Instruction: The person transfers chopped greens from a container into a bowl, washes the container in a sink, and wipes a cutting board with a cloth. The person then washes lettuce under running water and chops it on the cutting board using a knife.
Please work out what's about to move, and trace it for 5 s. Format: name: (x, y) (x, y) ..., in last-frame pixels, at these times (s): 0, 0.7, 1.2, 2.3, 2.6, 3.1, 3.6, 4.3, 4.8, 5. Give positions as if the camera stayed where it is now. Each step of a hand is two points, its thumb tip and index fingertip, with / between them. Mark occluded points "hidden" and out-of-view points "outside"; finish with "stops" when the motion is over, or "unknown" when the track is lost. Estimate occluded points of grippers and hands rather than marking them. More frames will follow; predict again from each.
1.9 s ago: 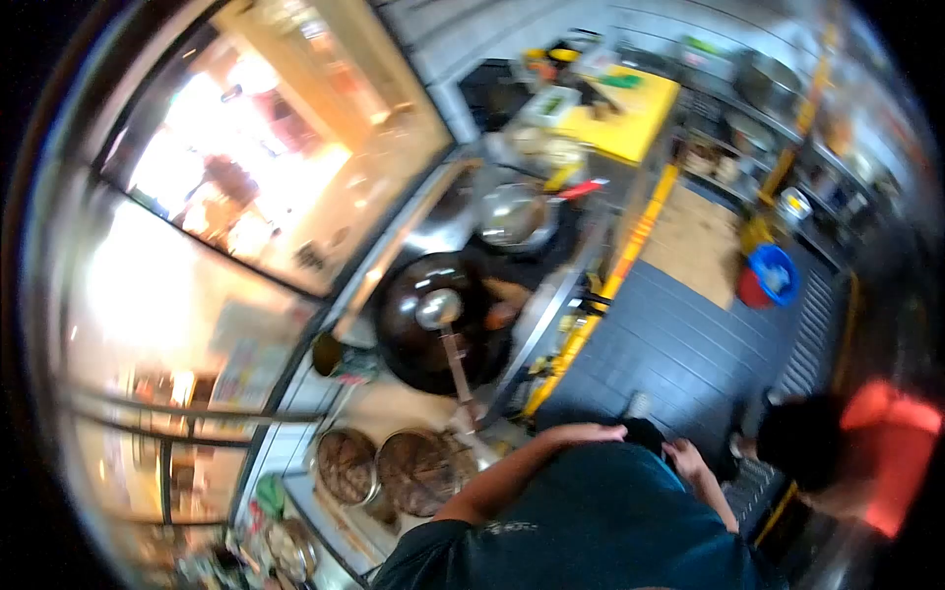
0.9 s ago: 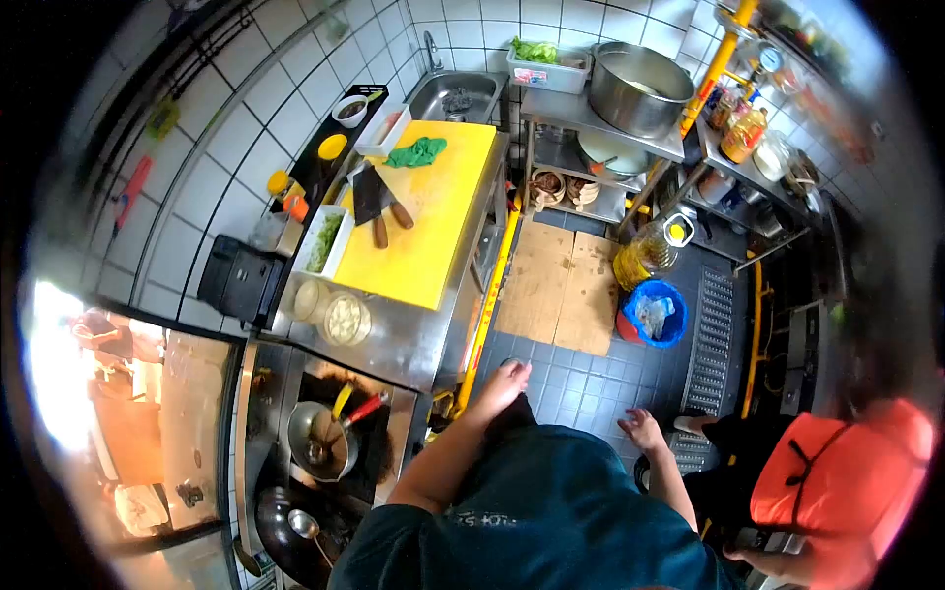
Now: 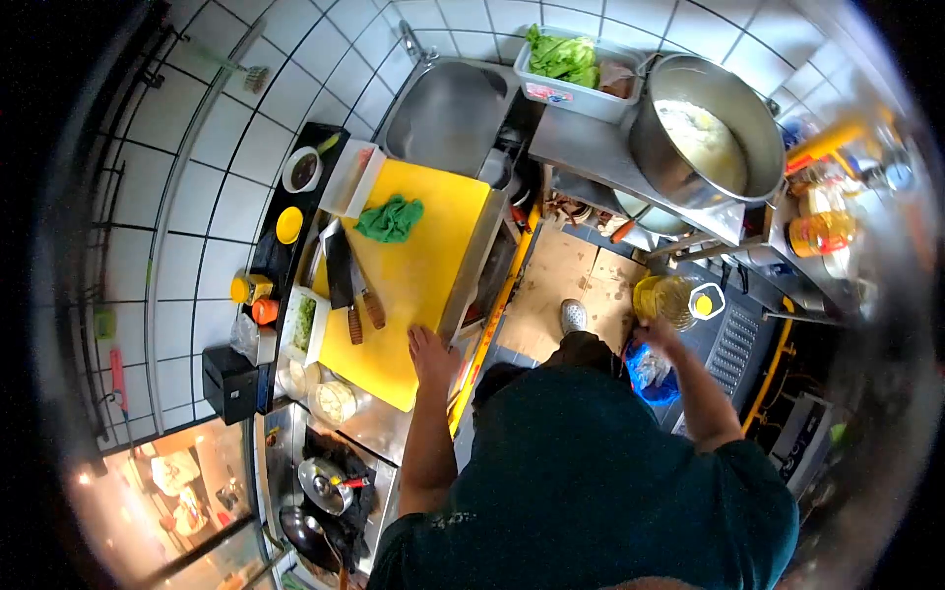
white rectangular container for chopped greens: (303, 324) (303, 324) (314, 327) (359, 291) (373, 345) (389, 409) (358, 450) (342, 405) (370, 431) (370, 440)
small yellow bowl: (289, 224) (289, 224) (289, 224) (289, 224) (289, 224) (289, 225) (376, 355) hidden hidden hidden
left hand: (453, 349)/(423, 326) (340, 347)/(322, 349) (315, 361)/(315, 368) (349, 334)/(353, 332) (374, 386)/(377, 380) (396, 448)/(400, 437) (369, 482)/(372, 476) (342, 446)/(352, 435) (370, 457)/(384, 453) (374, 464)/(388, 463)
right hand: (632, 333)/(639, 331) (575, 291)/(578, 278) (533, 258)/(534, 241) (370, 227)/(361, 236) (303, 233)/(298, 227) (286, 210)/(286, 204) (369, 343)/(363, 340) (389, 427)/(381, 446) (380, 421)/(370, 429) (385, 410)/(383, 417)

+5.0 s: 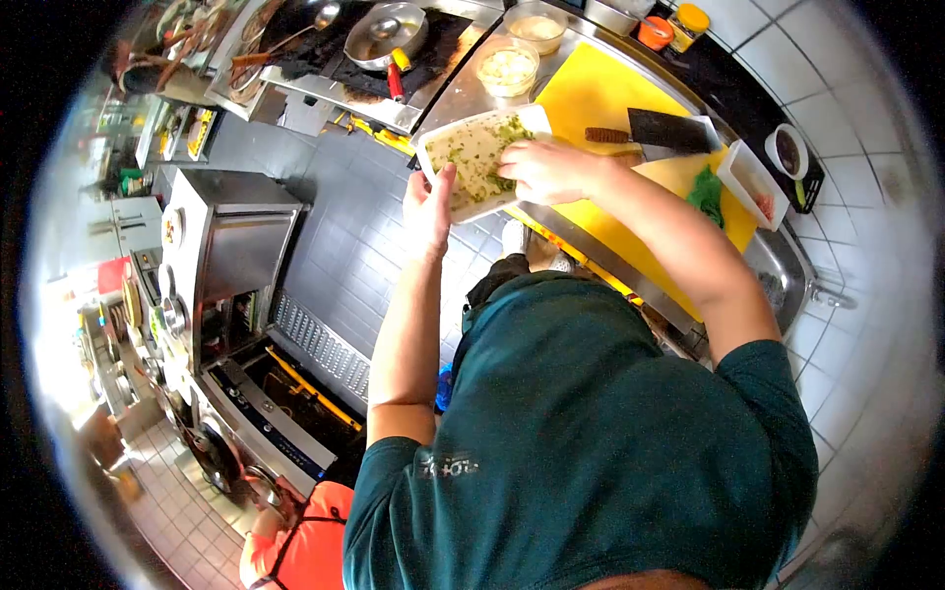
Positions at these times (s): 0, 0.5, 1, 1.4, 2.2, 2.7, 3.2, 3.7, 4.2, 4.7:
white rectangular container for chopped greens: (484, 161) (452, 136) (486, 113) (495, 117) (488, 120) (481, 119) (478, 120) (489, 121) (508, 114) (505, 111)
left hand: (452, 167)/(446, 176) (430, 144)/(418, 151) (474, 129)/(447, 123) (489, 136)/(452, 123) (483, 131)/(445, 120) (474, 131)/(440, 124) (466, 130)/(434, 123) (482, 132)/(447, 122) (503, 138)/(464, 113) (496, 135)/(458, 110)
right hand: (524, 190)/(509, 175) (538, 142)/(533, 127) (503, 141)/(517, 114) (512, 145)/(517, 132) (527, 151)/(531, 138) (536, 159)/(541, 145) (524, 149)/(513, 143) (525, 129)/(508, 120) (521, 143)/(520, 139) (533, 150)/(530, 144)

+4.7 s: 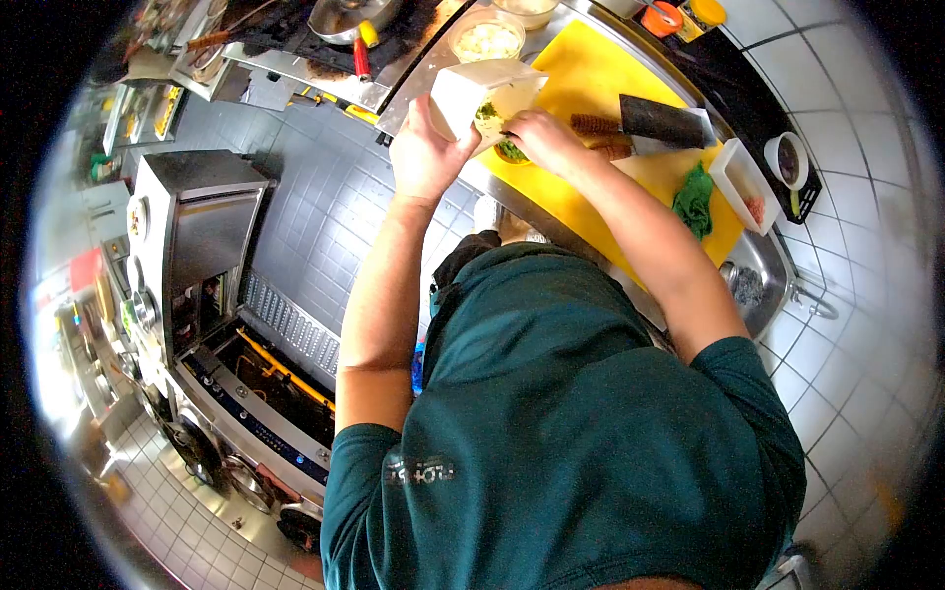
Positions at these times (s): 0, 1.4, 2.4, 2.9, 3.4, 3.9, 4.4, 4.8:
white rectangular container for chopped greens: (484, 100) (392, 131) (399, 133) (647, 200) (731, 299) (771, 282) (760, 292) (763, 295)
small yellow bowl: (511, 149) (513, 141) (461, 108) (440, 109) stops
steel wool scourer: (746, 286) (746, 286) (746, 286) (746, 286) (746, 286) (777, 305) (793, 315) (778, 323)
left hand: (473, 128)/(429, 99) (353, 162)/(350, 157) (328, 144)/(338, 145) (605, 144)/(610, 155) (736, 294)/(713, 267) (768, 286)/(760, 267) (763, 285)/(752, 272) (766, 292)/(754, 277)
right hand: (513, 138)/(509, 131) (508, 165)/(522, 113) (488, 150)/(510, 106) (724, 300)/(740, 305) (739, 284)/(751, 280) (781, 299)/(784, 312) (790, 314)/(796, 320) (778, 321)/(781, 328)

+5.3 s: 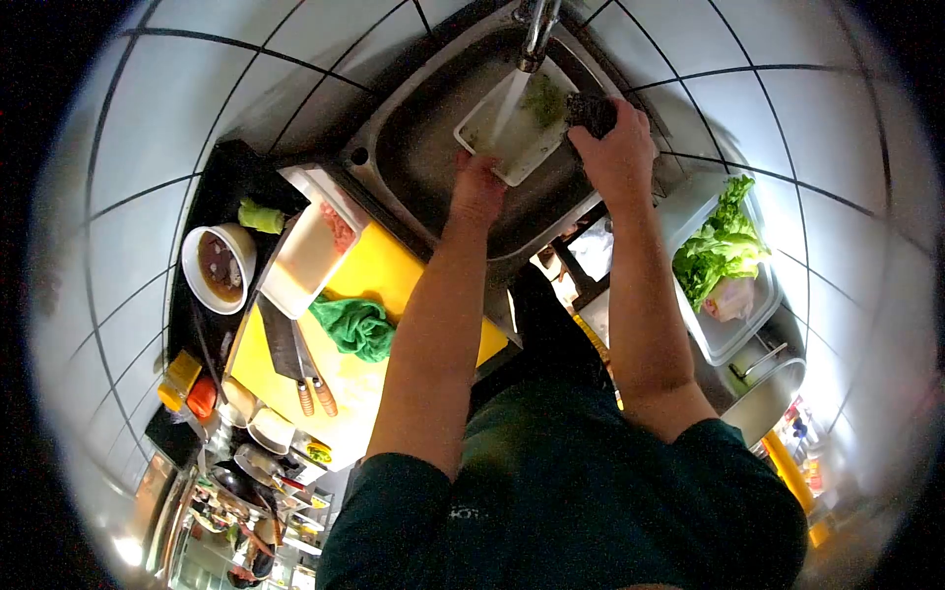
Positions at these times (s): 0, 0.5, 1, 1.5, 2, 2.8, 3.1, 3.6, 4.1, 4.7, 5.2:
white rectangular container for chopped greens: (517, 121) (499, 135) (461, 124) (508, 136) (516, 128) (490, 122) (479, 121) (469, 128) (455, 106) (474, 121) (470, 135)
steel wool scourer: (589, 114) (585, 123) (588, 125) (500, 106) (474, 131) (464, 165) (474, 155) (487, 153) (469, 181) (480, 165) (491, 145)
left hand: (491, 155)/(481, 138) (484, 158)/(463, 147) (475, 181)/(432, 146) (481, 172)/(437, 148) (490, 167)/(440, 125) (446, 147)/(409, 109) (449, 135)/(408, 100) (451, 120)/(413, 94) (471, 151)/(430, 134) (484, 151)/(447, 150) (460, 165)/(430, 148)
right hand: (579, 128)/(613, 99) (577, 141)/(609, 107) (582, 145)/(616, 111) (493, 121)/(510, 103) (481, 110)/(476, 114) (474, 171)/(449, 158) (496, 164)/(474, 148) (502, 179)/(487, 157) (475, 192)/(461, 166) (492, 183)/(474, 168) (494, 164)/(485, 146)

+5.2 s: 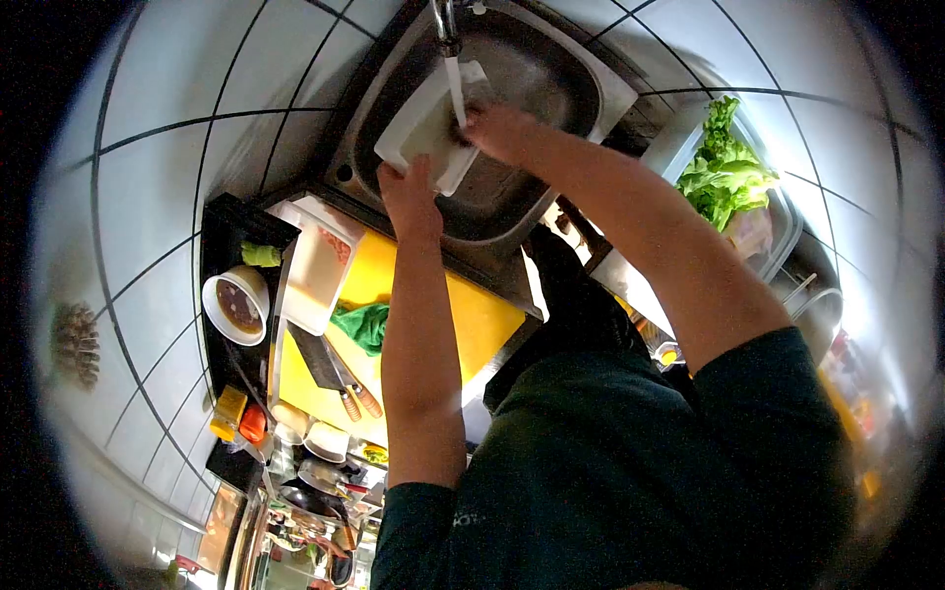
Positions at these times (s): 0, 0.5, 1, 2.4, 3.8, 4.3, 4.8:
white rectangular container for chopped greens: (434, 127) (435, 121) (423, 120) (464, 122) (441, 144) (448, 146) (478, 176)
steel wool scourer: (467, 128) (471, 132) (468, 137) (491, 98) (506, 116) (515, 120) (455, 84)
left hand: (431, 158)/(402, 149) (425, 141)/(391, 138) (433, 150)/(416, 149) (485, 130)/(443, 81) (384, 110)/(380, 133) (410, 115)/(386, 111) (458, 117)/(435, 109)
right hand: (472, 146)/(460, 132) (486, 152)/(470, 140) (485, 153)/(468, 140) (475, 82)/(466, 79) (504, 152)/(492, 110) (505, 137)/(511, 112) (450, 101)/(453, 80)

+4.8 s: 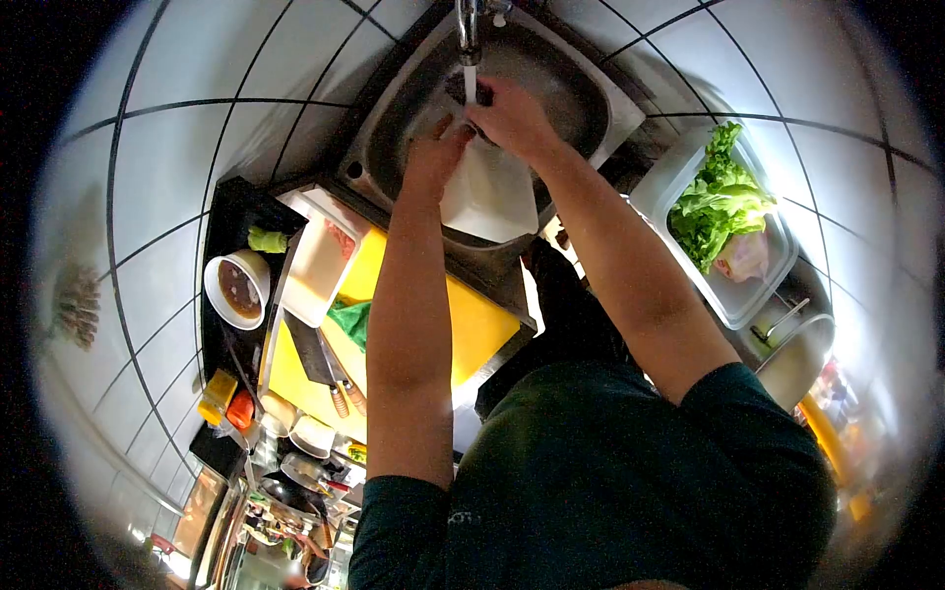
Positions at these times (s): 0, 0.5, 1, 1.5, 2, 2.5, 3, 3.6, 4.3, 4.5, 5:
white rectangular container for chopped greens: (484, 184) (484, 160) (433, 137) (437, 177) (350, 434) (277, 395) stops
steel wool scourer: (470, 93) (512, 20) (512, 27) (520, 72) (526, 109) stops
green cloth: (351, 320) (351, 320) (351, 320) (351, 320) (351, 320) (351, 320) (404, 375) (422, 353) (410, 351) (399, 346) (401, 332)
pair of wooden-handled cleavers: (314, 354) (314, 354) (314, 354) (314, 354) (314, 354) (314, 354) (325, 369) (363, 412) (363, 405) (351, 402) (352, 402)
white rectangular container with minced meat: (320, 263) (320, 263) (320, 263) (320, 263) (320, 263) (320, 263) (320, 263) (303, 300) (287, 351) stops
left hand: (470, 125)/(449, 115) (458, 121)/(433, 105) (462, 132)/(417, 88) (513, 176)/(506, 134) (332, 452)/(309, 447) (301, 424)/(303, 422) (375, 422)/(352, 409) (391, 458)/(377, 445) (394, 447)/(373, 438) (383, 444)/(361, 437) (379, 447)/(358, 441)
right hand: (464, 108)/(469, 89) outside outside (526, 116)/(529, 84) (503, 250)/(501, 211) (395, 371)/(359, 354) (418, 411)/(391, 393) (322, 285)/(313, 260) (452, 391)/(411, 386) (440, 393)/(400, 381) (426, 370)/(408, 357)

